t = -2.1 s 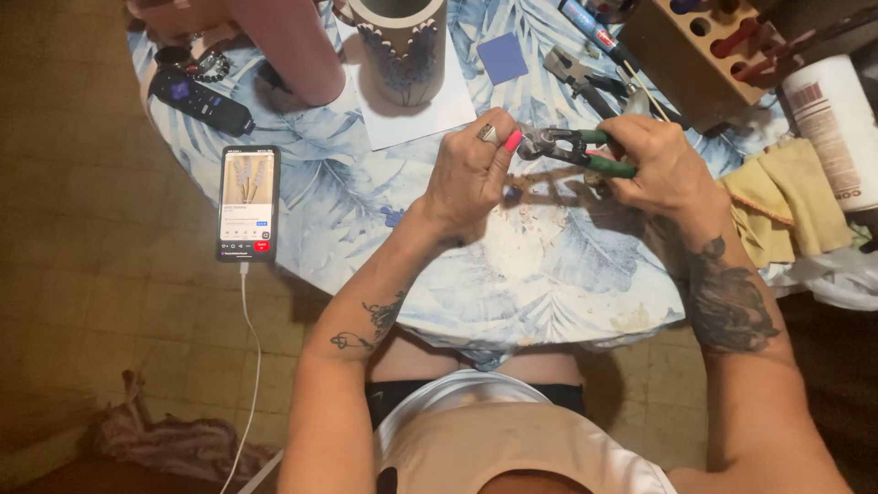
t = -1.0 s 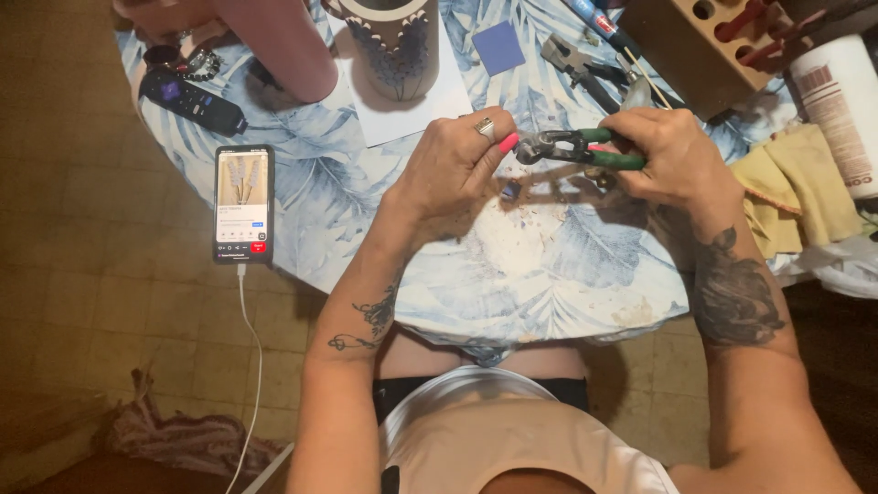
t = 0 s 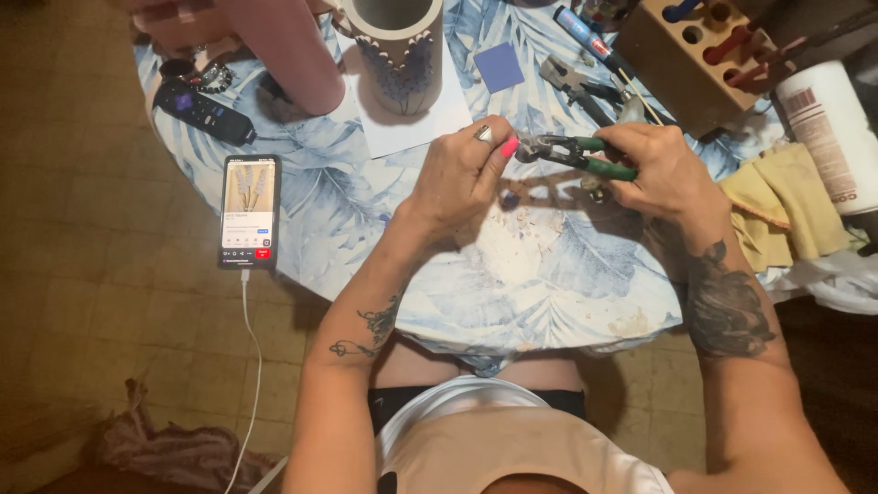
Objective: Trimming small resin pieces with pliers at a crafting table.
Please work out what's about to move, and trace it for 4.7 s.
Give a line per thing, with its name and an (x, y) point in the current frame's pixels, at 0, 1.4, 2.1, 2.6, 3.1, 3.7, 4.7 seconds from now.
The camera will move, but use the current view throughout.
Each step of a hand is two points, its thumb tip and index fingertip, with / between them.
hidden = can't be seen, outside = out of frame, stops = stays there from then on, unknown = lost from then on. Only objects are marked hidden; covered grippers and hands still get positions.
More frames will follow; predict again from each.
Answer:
left hand: (510, 141)/(502, 158) (508, 149)/(495, 168) (508, 137)/(494, 163) (509, 133)/(503, 159) (508, 133)/(504, 157) (512, 146)/(492, 170) (513, 165)/(489, 174)

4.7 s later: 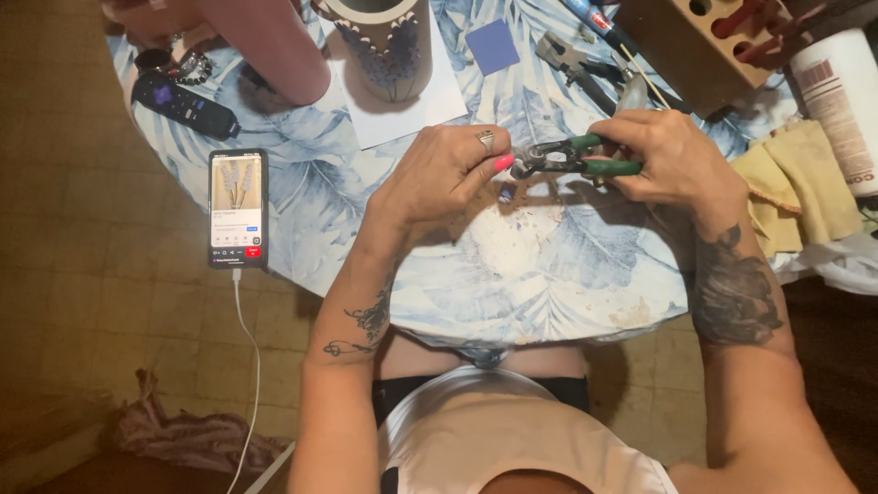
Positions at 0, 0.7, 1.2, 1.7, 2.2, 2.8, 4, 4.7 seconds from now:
green-handled nipper pliers: (572, 156) (576, 147) (577, 145) (570, 138) (594, 223) (590, 230) (543, 226) (596, 206)
small blue petal-shaped piece: hidden (516, 150) (520, 150) (514, 179) (509, 210) (507, 258) hidden hidden
left hand: (508, 158)/(483, 168) (507, 141)/(488, 170) (511, 141)/(487, 169) (498, 133)/(496, 163) (491, 210)/(511, 223) (489, 262)/(515, 263) (471, 268)/(484, 278) (448, 268)/(416, 285)
right hand: (603, 165)/(592, 136) (614, 162)/(597, 134) (610, 161)/(596, 128) (597, 152)/(594, 135) (579, 262)/(630, 207) (571, 264)/(625, 210) (481, 274)/(472, 261) (621, 232)/(639, 235)

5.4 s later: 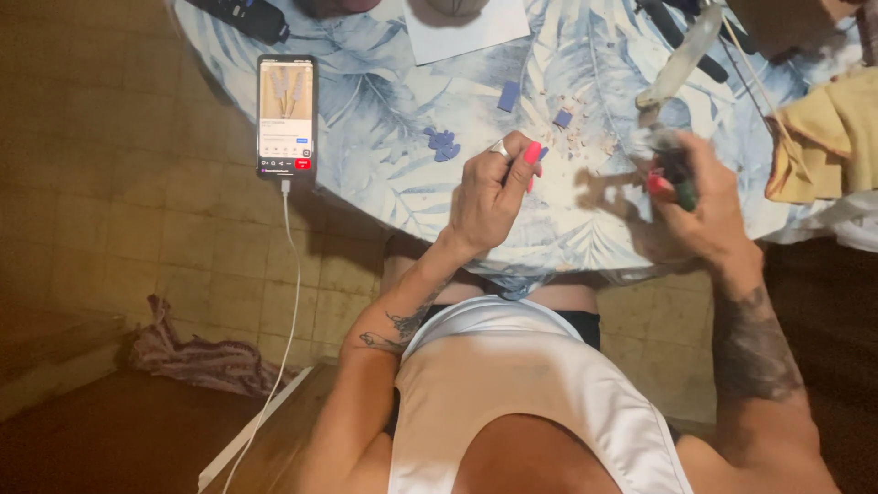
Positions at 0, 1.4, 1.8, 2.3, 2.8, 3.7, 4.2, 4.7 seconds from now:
green-handled nipper pliers: (669, 165) (600, 178) (602, 175) (601, 175) (599, 177) (604, 181) stops
small blue petal-shaped piece: (543, 152) (548, 161) (550, 157) (551, 159) (553, 160) (556, 163) stops
left hand: (533, 151)/(530, 184) (536, 155)/(536, 173) (537, 156)/(535, 180) (538, 158)/(537, 181) (536, 162)/(537, 181) (546, 164)/(543, 181) stops
right hand: (653, 181)/(656, 140) (612, 198)/(614, 176) (609, 206)/(610, 167) (609, 197)/(610, 168) (610, 195)/(611, 171) (614, 198)/(615, 170) (623, 197)/(624, 186) (616, 199)/(619, 176)

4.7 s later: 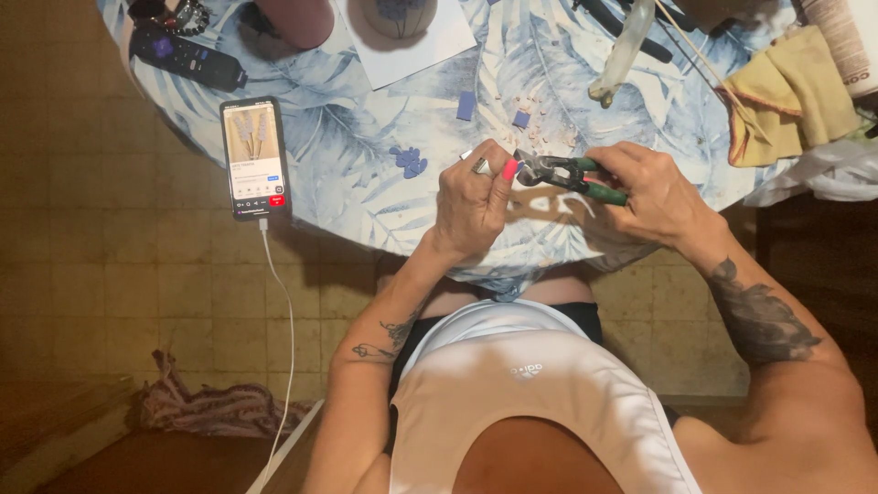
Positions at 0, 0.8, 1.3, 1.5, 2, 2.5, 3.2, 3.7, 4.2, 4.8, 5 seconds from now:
green-handled nipper pliers: (571, 173) (572, 175) (574, 178) (574, 178) (573, 178) (572, 179) (576, 180) (577, 181) (582, 182) (652, 127) (659, 117)
left hand: (509, 168)/(508, 189) (507, 171)/(507, 191) (507, 170)/(509, 191) (509, 170)/(510, 189) (512, 170)/(509, 186) (508, 176)/(507, 190) (516, 173)/(512, 188) (517, 175)/(513, 190) (519, 167)/(516, 185) (518, 175)/(494, 205) (508, 207)/(498, 215)
right hand: (583, 187)/(583, 165) (583, 188)/(583, 166) (589, 187)/(591, 178) (588, 187)/(587, 173) (578, 191)/(577, 169) (584, 192)/(582, 175) (588, 193)/(585, 171) (588, 194)/(585, 174) (589, 190)/(596, 187) (629, 155)/(685, 117) (597, 178)/(596, 153)

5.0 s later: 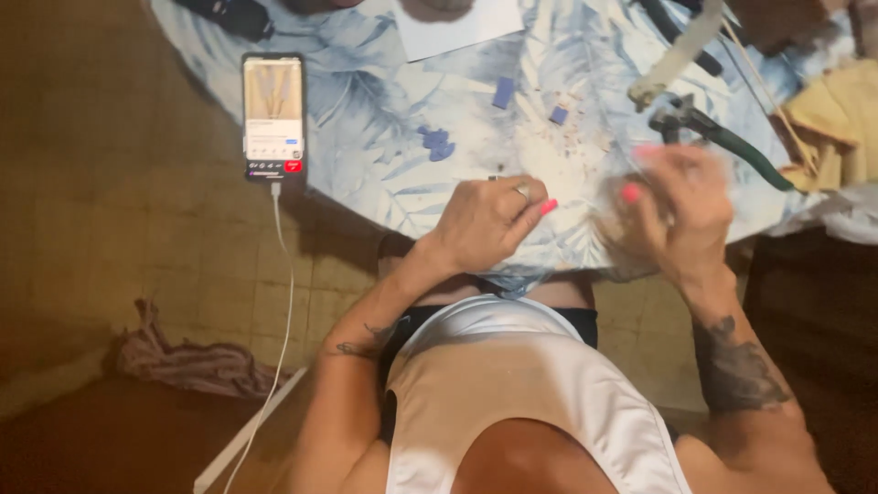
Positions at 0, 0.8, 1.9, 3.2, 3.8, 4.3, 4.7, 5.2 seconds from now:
left hand: (547, 204)/(533, 210) (384, 133)/(382, 122) (371, 128)/(376, 119) (370, 124)/(378, 120) (375, 132)/(373, 113) (459, 188)/(446, 168) (540, 179)/(539, 163) (549, 115)/(559, 95)
right hand: (641, 185)/(644, 159) (433, 102)/(418, 102) (422, 101)/(409, 96) (427, 105)/(409, 99) (429, 106)/(406, 90) (541, 271)/(513, 229) (570, 238)/(575, 174) (673, 168)/(704, 181)

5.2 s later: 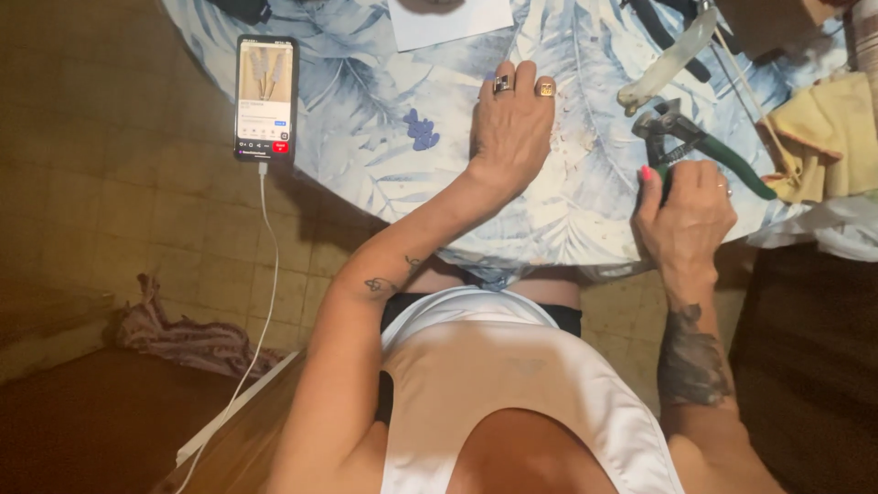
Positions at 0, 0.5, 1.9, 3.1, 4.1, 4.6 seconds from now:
green-handled nipper pliers: (686, 148) (752, 140) (688, 121) (713, 119) (671, 159) (641, 34)
small blue square piece: hidden hidden hidden (577, 120) (592, 129) (552, 53)
left hand: (529, 112)/(538, 92) (527, 110)/(540, 92) (566, 108)/(567, 82) (568, 124)/(578, 113) (585, 148)/(588, 119) (541, 67)/(543, 44)
right hand: (647, 171)/(677, 185) (778, 184)/(766, 214) (653, 154)/(669, 148) (659, 153)/(683, 132) (638, 167)/(640, 156) (645, 69)/(636, 53)

